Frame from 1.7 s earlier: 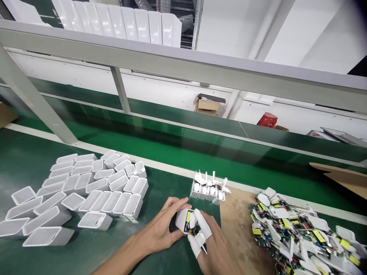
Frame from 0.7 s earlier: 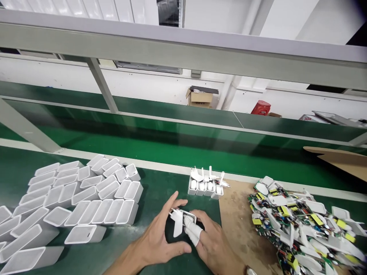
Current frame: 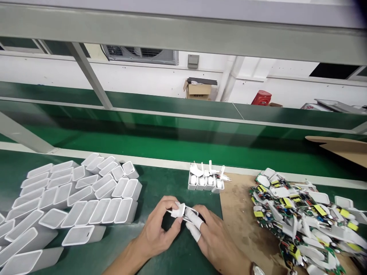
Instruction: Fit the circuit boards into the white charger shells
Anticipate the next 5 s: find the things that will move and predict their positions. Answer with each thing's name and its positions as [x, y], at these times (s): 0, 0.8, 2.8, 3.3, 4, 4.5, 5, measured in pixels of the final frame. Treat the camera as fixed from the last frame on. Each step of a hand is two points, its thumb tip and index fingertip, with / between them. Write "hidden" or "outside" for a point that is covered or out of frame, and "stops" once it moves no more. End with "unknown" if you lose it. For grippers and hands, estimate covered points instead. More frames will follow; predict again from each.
white charger shell: [190, 216] [185, 222] [181, 180] hidden hidden hidden hidden
circuit board with white plug cap: [182, 212] [189, 201] hidden hidden hidden hidden hidden
row of assembled white chargers: [202, 180] [202, 180] [194, 180] [192, 179] [194, 172] [190, 137] [178, 141]
assembled white charger: [220, 184] [220, 184] [215, 183] [210, 182] [216, 185] [212, 181] [211, 179]
left hand: [177, 216]/[179, 211] [189, 242]/[174, 193] [193, 190]/[175, 165] [203, 191]/[173, 166] [201, 178]/[175, 159] [198, 141]/[175, 125] [182, 142]/[165, 127]

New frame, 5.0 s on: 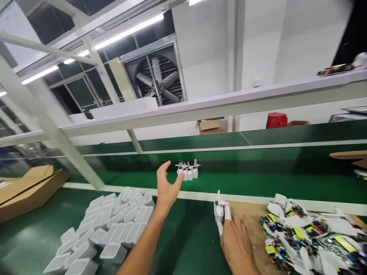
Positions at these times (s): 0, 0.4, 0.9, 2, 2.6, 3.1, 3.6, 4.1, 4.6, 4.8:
white charger shell: [141, 237] [140, 237] [189, 232] [189, 240] [190, 239] [188, 236] stops
circuit board with white plug cap: hidden hidden hidden hidden hidden [269, 218] [234, 234] [245, 240] [239, 238] [230, 239]
circuit board with white plug cap: hidden hidden hidden hidden hidden hidden [232, 231] [245, 222] [260, 218] [260, 256]
left hand: [180, 173]/[170, 163] [141, 243]/[138, 239] [188, 242]/[187, 247] [191, 248]/[191, 218] [191, 247]/[193, 217] [190, 245]/[190, 214] [220, 242]/[219, 211] [232, 224]/[239, 217] [237, 215]/[240, 219] [221, 208]/[229, 220]
right hand: [229, 231]/[222, 219] [221, 221]/[221, 211] [257, 219]/[254, 212] [271, 222]/[264, 210] [257, 220]/[255, 208] [246, 219]/[245, 207] [237, 246]/[223, 211] [248, 235]/[244, 202] [253, 213]/[250, 199] [266, 227]/[254, 205]

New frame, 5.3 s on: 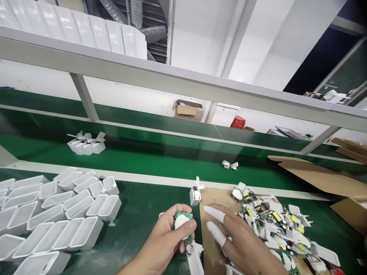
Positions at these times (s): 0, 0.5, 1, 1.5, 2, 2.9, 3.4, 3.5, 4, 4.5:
circuit board with white plug cap: [183, 225] [163, 221] [183, 237] [183, 237] [183, 237] [174, 232] [176, 223] [174, 224] [169, 227] [170, 226]
circuit board with white plug cap: [227, 164] [227, 164] [227, 164] [206, 156] [214, 190] [220, 208] stops
left hand: [196, 217]/[189, 213] [175, 209]/[174, 209] [168, 247]/[173, 207] unknown
right hand: [218, 223]/[204, 206] [222, 238]/[217, 224] [197, 257]/[188, 231] [211, 169]/[208, 162] [218, 194]/[215, 189] [185, 241]/[176, 217] [186, 233]/[182, 212] [183, 236]/[181, 213] [180, 241]/[173, 218] [180, 236]/[173, 216]

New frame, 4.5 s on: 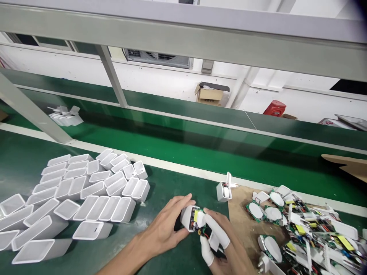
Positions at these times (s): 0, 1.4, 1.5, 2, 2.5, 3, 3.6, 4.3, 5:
circuit board with white plug cap: [198, 219] [199, 221] [198, 221] [199, 222] [199, 222] [200, 221] [196, 220] [188, 209] [188, 211]
left hand: [186, 225]/[191, 196] [190, 228]/[193, 197] [190, 228]/[193, 197] [189, 227]/[193, 198] [191, 229]/[193, 198] [191, 229]/[194, 197] [190, 232]/[194, 199] [189, 225]/[180, 185] [188, 218]/[187, 192]
right hand: [211, 236]/[206, 216] [211, 239]/[209, 217] [211, 239]/[209, 218] [211, 239]/[209, 220] [212, 239]/[210, 218] [213, 239]/[211, 216] [208, 238]/[203, 216] [206, 232]/[192, 218] [205, 230]/[194, 212]

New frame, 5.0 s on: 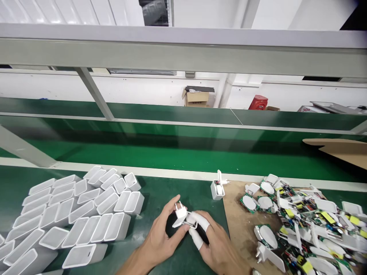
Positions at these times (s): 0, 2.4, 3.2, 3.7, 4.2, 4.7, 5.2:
white charger shell: [190, 222] [209, 192] stops
circuit board with white plug cap: [183, 215] [207, 185] stops
circuit board with white plug cap: [249, 202] [249, 202] [245, 211] [197, 229] [200, 226] [200, 223] [185, 223]
white charger shell: hidden [60, 258] [176, 225] [171, 219] [179, 222] [171, 208] [177, 220]
left hand: [184, 223]/[180, 196] outside [180, 234]/[182, 222] [174, 225]/[176, 200] [176, 237]/[180, 197] [161, 210]/[171, 195] [175, 227]/[175, 198]
right hand: [202, 231]/[189, 216] [203, 270]/[186, 263] [245, 219]/[236, 215] [197, 244]/[193, 216] [213, 237]/[202, 213] [212, 233]/[204, 212] [202, 232]/[191, 211]

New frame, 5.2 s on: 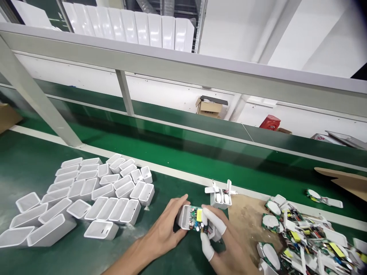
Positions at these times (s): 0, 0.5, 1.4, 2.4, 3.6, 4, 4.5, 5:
circuit board with white plug cap: [197, 219] [197, 217] [198, 218] [200, 221] [192, 214] [190, 215] [197, 211] [191, 201]
white charger shell: [185, 217] [186, 217] [187, 218] [195, 220] [195, 219] [196, 222] [198, 225] [188, 210]
left hand: [183, 223]/[188, 195] [184, 224]/[190, 196] [184, 225]/[191, 195] [188, 230]/[193, 198] [187, 225]/[189, 199] [186, 225]/[189, 199] [196, 234]/[187, 201] [187, 215]/[185, 188]
right hand: [210, 232]/[205, 209] [208, 233]/[202, 210] [210, 235]/[200, 215] [208, 230]/[208, 205] [203, 228]/[194, 215] [199, 230]/[191, 214] [208, 218]/[193, 216] [204, 225]/[201, 210]

